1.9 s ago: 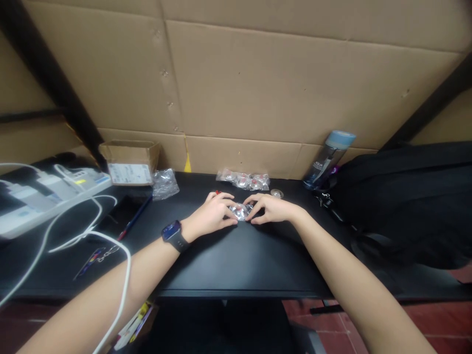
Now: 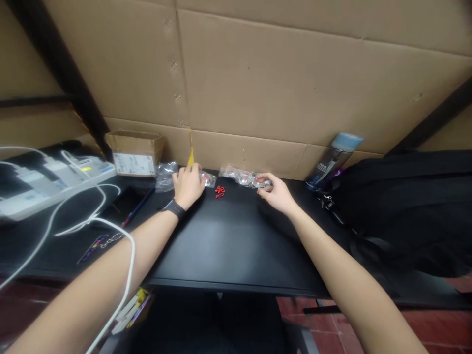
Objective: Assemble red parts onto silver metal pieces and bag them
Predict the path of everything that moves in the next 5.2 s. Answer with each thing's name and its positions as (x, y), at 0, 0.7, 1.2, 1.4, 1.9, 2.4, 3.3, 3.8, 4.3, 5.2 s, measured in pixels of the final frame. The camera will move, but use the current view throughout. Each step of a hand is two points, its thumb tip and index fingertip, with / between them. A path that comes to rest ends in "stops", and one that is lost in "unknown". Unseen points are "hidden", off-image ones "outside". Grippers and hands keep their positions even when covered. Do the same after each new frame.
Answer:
flat empty clear zip bag: (165, 178) (165, 178) (165, 178) (165, 178) (165, 178) (175, 176) (187, 179) (193, 187) (184, 174) (205, 187)
crumpled empty clear bag: (166, 173) (166, 173) (166, 173) (166, 173) (166, 173) (174, 175) (187, 177) (192, 183) (184, 172) (205, 182)
round silver metal disc: hidden hidden hidden (278, 182) (280, 188) stops
left hand: (204, 176)/(202, 169) (209, 183)/(206, 183) (209, 185)/(212, 175) (212, 185)/(214, 178) (213, 184)/(213, 177) (173, 169)/(174, 154) (180, 169)/(176, 158) (193, 179)/(188, 178) (179, 160)/(179, 163) (199, 185)/(198, 188)
right hand: (260, 191)/(258, 180) (267, 189)/(264, 181) (267, 187)/(265, 180) (276, 184)/(271, 179) (275, 194)/(275, 187) (277, 195)/(276, 190) stops

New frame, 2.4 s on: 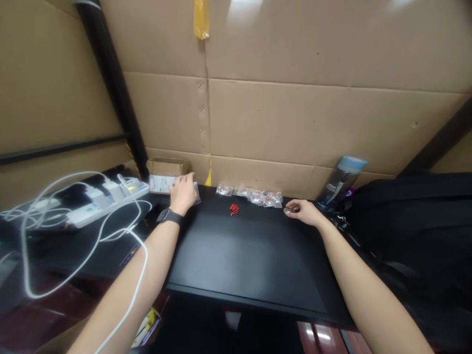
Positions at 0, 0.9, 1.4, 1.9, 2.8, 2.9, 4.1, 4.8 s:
flat empty clear zip bag: (195, 195) (205, 198) (209, 204) (203, 193) (220, 205) (220, 206) (212, 213) (209, 208)
crumpled empty clear bag: (195, 193) (205, 196) (209, 201) (203, 191) (220, 200) (221, 200) (219, 201) (202, 190)
round silver metal disc: (291, 209) (290, 210) (289, 211) (290, 210) (289, 210) (289, 211) (289, 211) (276, 214)
left hand: (194, 188)/(196, 176) (200, 189)/(196, 179) (210, 197)/(205, 196) (200, 181)/(199, 183) (216, 203)/(214, 206) (216, 201)/(214, 205) (212, 204)/(218, 193) (226, 213)/(229, 210)
right hand: (288, 214)/(286, 208) (290, 215)/(287, 208) (289, 215)/(286, 211) (289, 215)/(286, 211) (289, 214)/(286, 212) (289, 214)/(286, 212) (290, 216)/(287, 209) (280, 222)/(272, 211)

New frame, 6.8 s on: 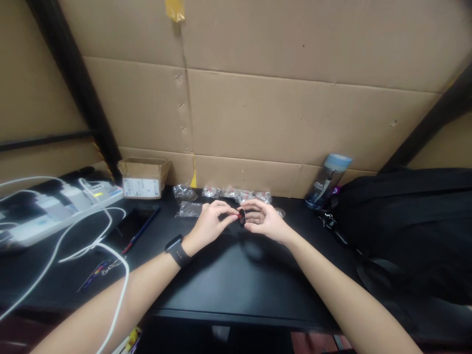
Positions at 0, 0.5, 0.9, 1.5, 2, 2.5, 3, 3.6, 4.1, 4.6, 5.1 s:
left hand: (238, 218)/(240, 217) (239, 218)/(240, 219) (238, 217)/(239, 220) (241, 219)/(243, 217) (240, 218)/(240, 217) (241, 224)/(240, 217) (239, 222)/(239, 220) (239, 221)/(237, 226) (238, 219)/(242, 207) (237, 227)/(241, 207) (243, 230)/(243, 213)
right hand: (247, 229)/(243, 207) (245, 229)/(243, 206) (241, 230)/(241, 208) (243, 228)/(238, 207) (242, 226)/(234, 211) (242, 229)/(236, 208) (240, 229)/(235, 212) (238, 231)/(238, 209) (239, 226)/(239, 206) (242, 218)/(239, 218) (243, 219)/(242, 222)

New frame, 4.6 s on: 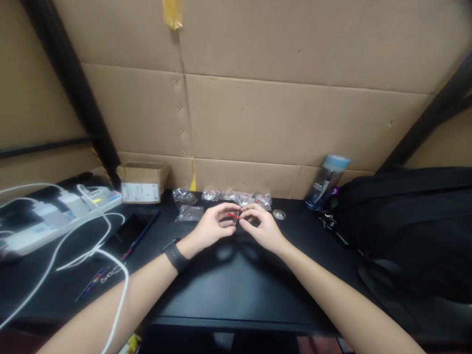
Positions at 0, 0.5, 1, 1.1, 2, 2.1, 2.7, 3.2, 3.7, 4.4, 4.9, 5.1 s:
round silver metal disc: (238, 216) (241, 221) (236, 221) (241, 221) (253, 221) stops
round silver metal disc: (279, 214) (279, 214) (279, 214) hidden hidden hidden hidden (279, 214) (279, 212) (273, 203) (252, 207) (247, 209)
small red part: (234, 216) (237, 220) (242, 219) (246, 218) (257, 218) stops
small red part: hidden hidden hidden hidden hidden hidden hidden hidden hidden (222, 215) (222, 213) (232, 210)
left hand: (237, 229)/(240, 209) (243, 232)/(242, 215) (240, 231)/(241, 215) (240, 231)/(241, 215) (219, 217)/(226, 214) (219, 217)/(226, 214) (221, 217)/(222, 216) (220, 213)/(218, 217) (222, 215)/(221, 216) (217, 210)/(219, 215) (222, 209)/(226, 212) (229, 207)/(233, 210)
right hand: (241, 220)/(239, 220) (243, 222)/(242, 224) (249, 218)/(249, 219) (250, 217)/(250, 219) (258, 218)/(260, 219) (257, 218)/(260, 220) (268, 208)/(266, 209) (279, 218)/(275, 206) (279, 219)/(275, 210) (277, 202)/(271, 196) (260, 203)/(252, 196) (254, 208)/(249, 199)

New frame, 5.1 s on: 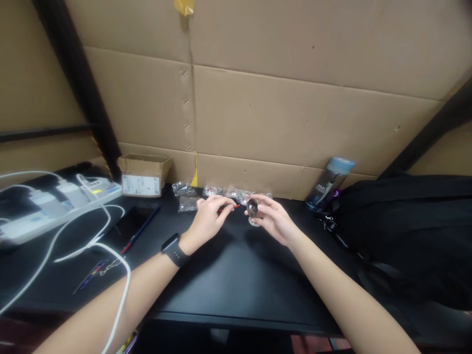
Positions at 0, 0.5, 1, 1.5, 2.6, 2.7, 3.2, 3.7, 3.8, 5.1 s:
round silver metal disc: (252, 207) (246, 213) (246, 214) (243, 216) (241, 214) (241, 213) (244, 217) (241, 219) (239, 219) (265, 221)
small red part: (235, 207) (244, 218) (241, 216) (239, 218) (239, 217) (238, 217) (238, 217) (241, 219) (245, 218) (269, 216)
left hand: (232, 205)/(236, 208) (240, 218)/(241, 218) (243, 218)/(242, 217) (241, 218)/(240, 220) (244, 221)/(240, 204) (244, 222)/(239, 202) (242, 227)/(245, 212) (241, 228)/(245, 216) (240, 227)/(244, 215) (239, 232)/(247, 225)
right hand: (258, 207)/(253, 198) (248, 221)/(246, 205) (247, 224)/(246, 206) (246, 226)/(244, 207) (248, 226)/(243, 212) (249, 224)/(244, 211) (247, 219)/(244, 217) (250, 219)/(248, 220) (251, 218)/(251, 219) (271, 218)/(272, 219)

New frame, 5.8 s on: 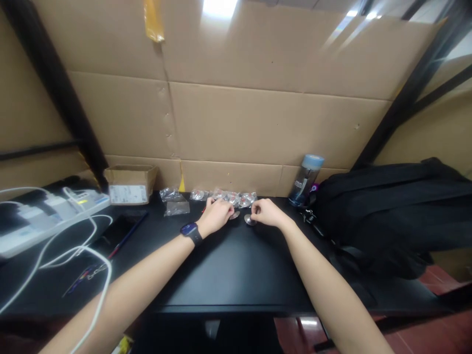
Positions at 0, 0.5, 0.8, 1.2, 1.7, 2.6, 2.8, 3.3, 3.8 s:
round silver metal disc: (234, 214) (219, 208) (219, 207) (220, 213) (221, 210) (220, 207) (220, 209) (220, 217) (219, 219)
round silver metal disc: (250, 220) (234, 209) (232, 207) (228, 213) (228, 210) (228, 208) (228, 210) (227, 218) (226, 220)
small red part: (232, 209) (217, 207) (218, 209) (217, 213) (217, 211) (217, 207) (217, 212) (217, 219) (216, 223)
small red part: (253, 214) (236, 210) (234, 205) (229, 209) (228, 208) (227, 204) (228, 208) (233, 218) (233, 219)
left hand: (232, 211)/(232, 216) (220, 206)/(223, 210) (226, 209)/(229, 213) (229, 212)/(231, 219) (228, 211)/(229, 215) (227, 210)/(227, 212) (228, 211)/(227, 213) (178, 203)/(183, 201) (178, 217)/(187, 215)
right hand: (254, 217)/(254, 218) (239, 208)/(239, 209) (237, 204)/(236, 205) (232, 208)/(231, 209) (228, 208)/(230, 208) (229, 220)/(230, 203) (229, 220)/(229, 200) (232, 226)/(223, 213) (231, 228)/(222, 216)

